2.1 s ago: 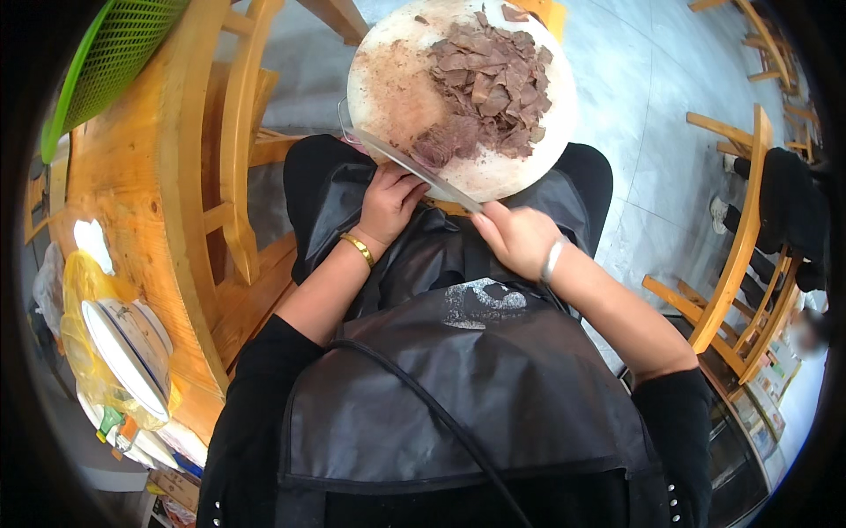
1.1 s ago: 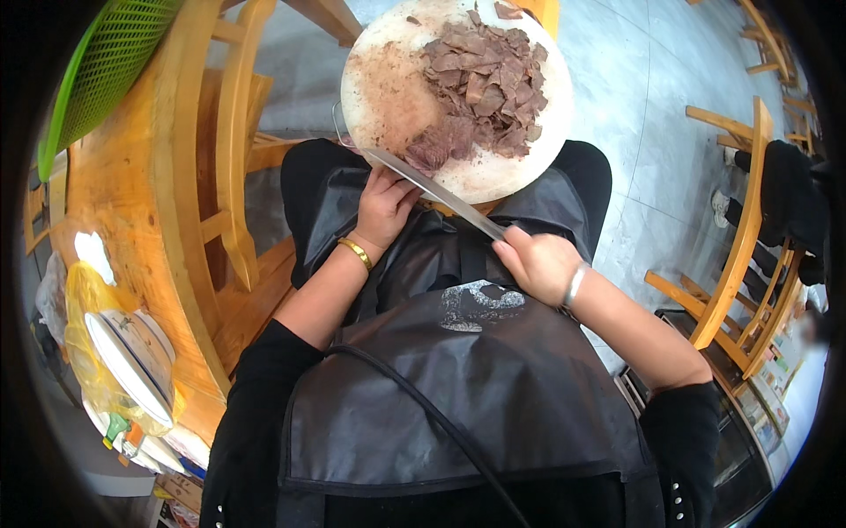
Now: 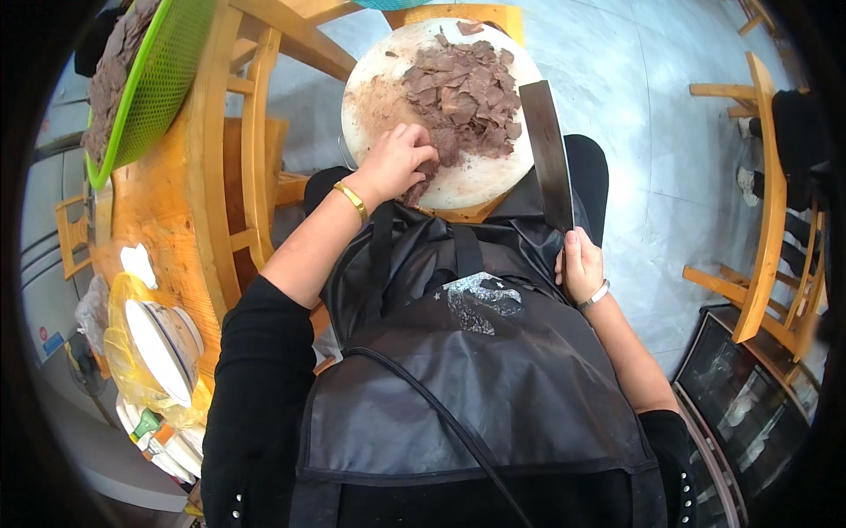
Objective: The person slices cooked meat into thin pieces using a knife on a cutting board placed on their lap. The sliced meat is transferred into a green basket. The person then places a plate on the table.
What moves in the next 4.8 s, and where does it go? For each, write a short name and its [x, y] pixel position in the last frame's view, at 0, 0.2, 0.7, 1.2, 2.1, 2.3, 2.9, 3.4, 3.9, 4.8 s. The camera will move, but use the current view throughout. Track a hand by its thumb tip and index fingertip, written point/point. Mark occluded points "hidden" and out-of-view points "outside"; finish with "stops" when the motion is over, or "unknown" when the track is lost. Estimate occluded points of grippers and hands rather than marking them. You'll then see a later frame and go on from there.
steel cleaver: [549, 161] [546, 158] [546, 157] [545, 156] [545, 155] [547, 156] [545, 154] [545, 153] [544, 155] [455, 151]
stack of broad meat slices: [438, 149] [424, 159] [436, 157] [381, 145] [415, 137] [422, 136] [423, 158] [419, 142] hidden hidden
left hand: [419, 174]/[430, 156] [402, 170]/[405, 158] [423, 179]/[415, 156] [392, 124]/[387, 126] [423, 175]/[407, 164] [421, 157]/[420, 141] [407, 168]/[418, 149] [410, 154]/[410, 130] unknown
right hand: [568, 232]/[560, 248] [567, 228]/[558, 246] [566, 226]/[555, 242] [567, 223]/[553, 235] [564, 223]/[554, 237] [564, 223]/[554, 237] [562, 223]/[554, 239] [562, 223]/[554, 238] [564, 216]/[554, 230] [500, 206]/[509, 208]

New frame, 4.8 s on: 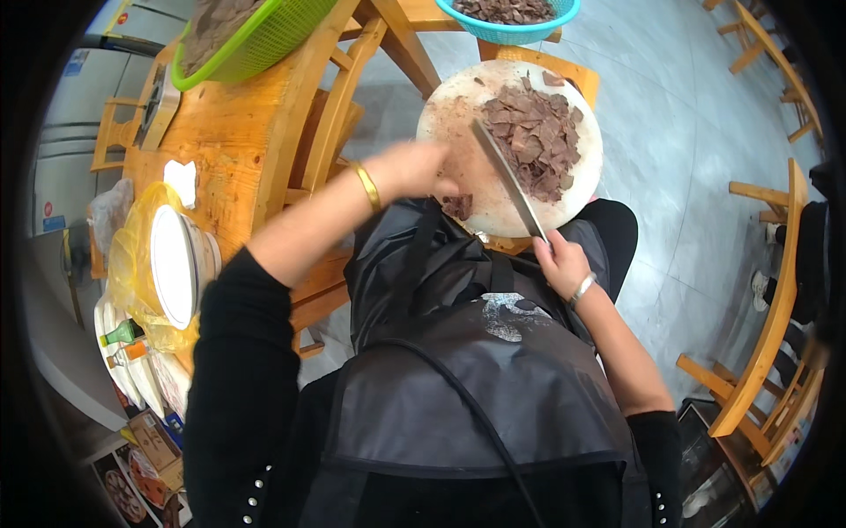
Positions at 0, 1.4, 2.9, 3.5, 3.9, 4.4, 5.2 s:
steel cleaver: [512, 185] [506, 192] [477, 209] [471, 196] [474, 187] [476, 163] [466, 191]
small chunk of cooked meat: [457, 206] [465, 195] [468, 214] [471, 214] [477, 200] [479, 199] [473, 213]
left hand: [451, 183]/[440, 155] [449, 189]/[463, 181] [471, 224]/[473, 211] [476, 221]/[479, 209] [474, 215]/[479, 204] [475, 218]/[480, 207] [477, 221]/[480, 207]
right hand: [536, 245]/[543, 250] [524, 245]/[531, 248] [520, 264]/[526, 255] [509, 242]/[519, 247] [510, 226]/[518, 235] [505, 213]/[512, 223] [502, 238]/[514, 241]

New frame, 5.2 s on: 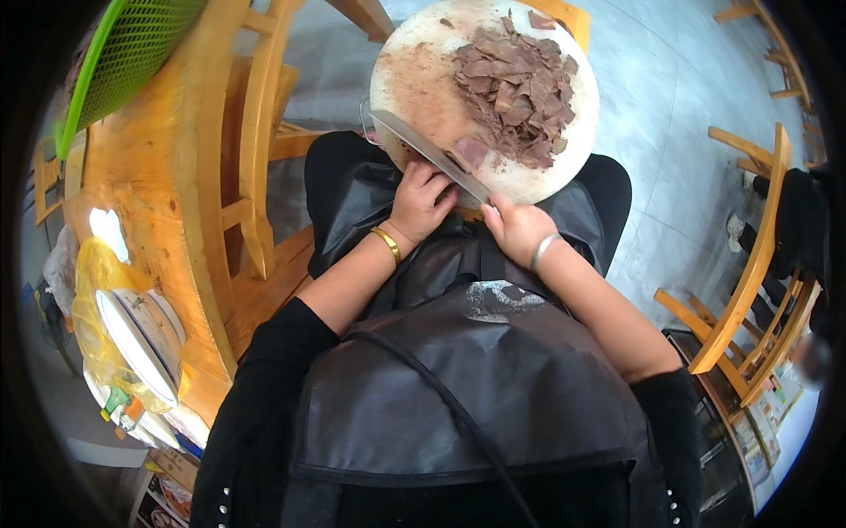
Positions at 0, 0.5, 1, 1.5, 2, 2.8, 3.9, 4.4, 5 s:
steel cleaver: [436, 158] [470, 194] [434, 133] [466, 193] [446, 173] [452, 175] [467, 192] [443, 124] [435, 161]
right hand: [485, 212]/[498, 212] [521, 257]/[527, 244] [481, 188]/[488, 192] [514, 251]/[520, 240] [503, 230]/[507, 224] [507, 228]/[511, 223] [517, 250]/[530, 252] [483, 184]/[488, 199] [483, 212]/[495, 213]

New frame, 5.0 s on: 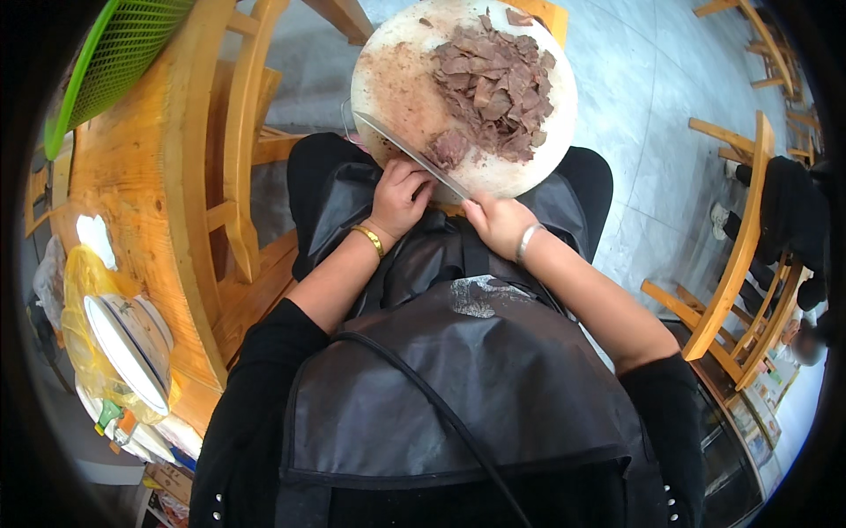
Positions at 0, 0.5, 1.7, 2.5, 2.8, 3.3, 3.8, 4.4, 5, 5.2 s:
steel cleaver: [416, 158] [438, 172] [456, 124] [429, 154] [406, 133] [449, 136] [434, 138] [472, 113] [435, 127] [437, 129]
small chunk of cooked meat: hidden hidden [438, 152] [429, 171] [431, 173] [435, 159] [432, 165] [444, 152] [414, 143] [414, 143]
left hand: [429, 185]/[430, 176] [428, 180]/[428, 174] [426, 158]/[428, 135] [438, 179]/[428, 172] [440, 181]/[428, 176] [441, 166]/[433, 155] [435, 159]/[433, 157] [439, 161]/[440, 135] [424, 147]/[418, 132] [425, 148]/[418, 137]
right hand: [466, 206]/[478, 208] [497, 225]/[501, 227] [499, 186]/[495, 197] [475, 213]/[483, 215] [445, 184]/[457, 186] [492, 202]/[491, 204] [477, 185]/[484, 199] [503, 186]/[498, 186] [475, 187]/[475, 200] [476, 180]/[478, 200]

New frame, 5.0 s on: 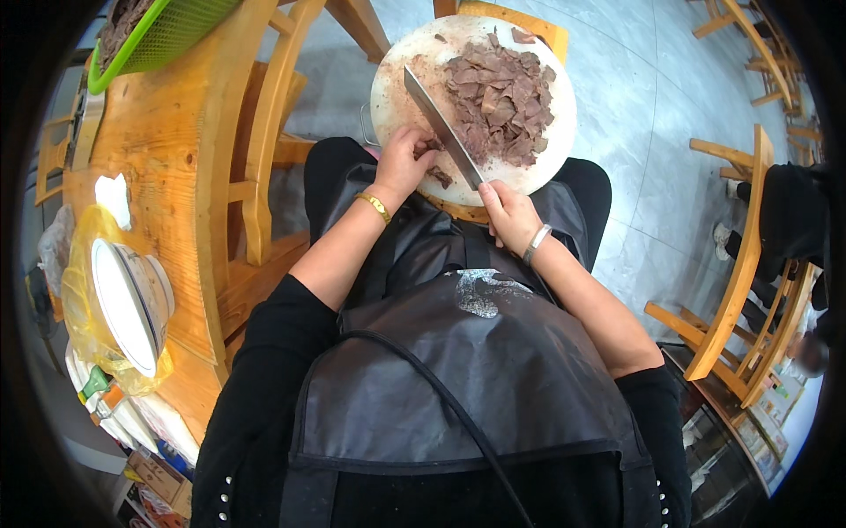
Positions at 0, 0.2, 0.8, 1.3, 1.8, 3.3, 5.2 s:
steel cleaver: [446, 131] [447, 133] [418, 117] [454, 132] [426, 160] [558, 164] [567, 160]
left hand: [435, 153]/[430, 138] [435, 154]/[429, 143] [435, 158]/[428, 148] [434, 182]/[439, 169] [429, 184]/[423, 176] outside [461, 149]/[450, 137]
right hand: [481, 186]/[481, 201] [482, 180]/[483, 202] [453, 167]/[459, 176] [491, 195]/[487, 201] [468, 213]/[478, 218] [562, 235]/[549, 237] [564, 230]/[548, 230]

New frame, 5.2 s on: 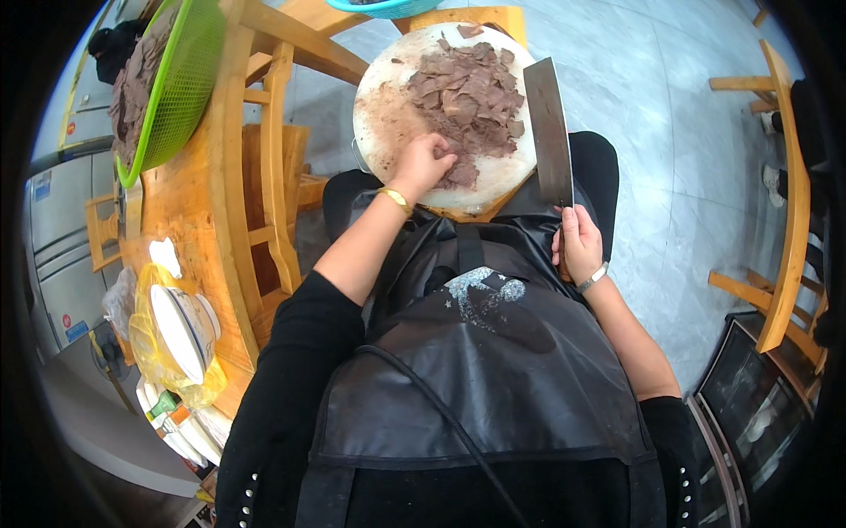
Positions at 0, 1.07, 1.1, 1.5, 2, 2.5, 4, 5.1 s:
steel cleaver: [550, 136] [550, 135] [550, 136] [550, 136] [550, 136] [551, 137] [544, 136] [517, 139]
bunch of small meat slices: [447, 156] [406, 157] [407, 157] [435, 174] [437, 176] [429, 167] [388, 156] hidden
left hand: [452, 155]/[441, 146] [417, 156]/[423, 142] [418, 155]/[424, 140] [438, 180]/[439, 171] [440, 184]/[438, 175] [432, 170]/[439, 159] [395, 133]/[400, 128] [436, 127]/[428, 119]

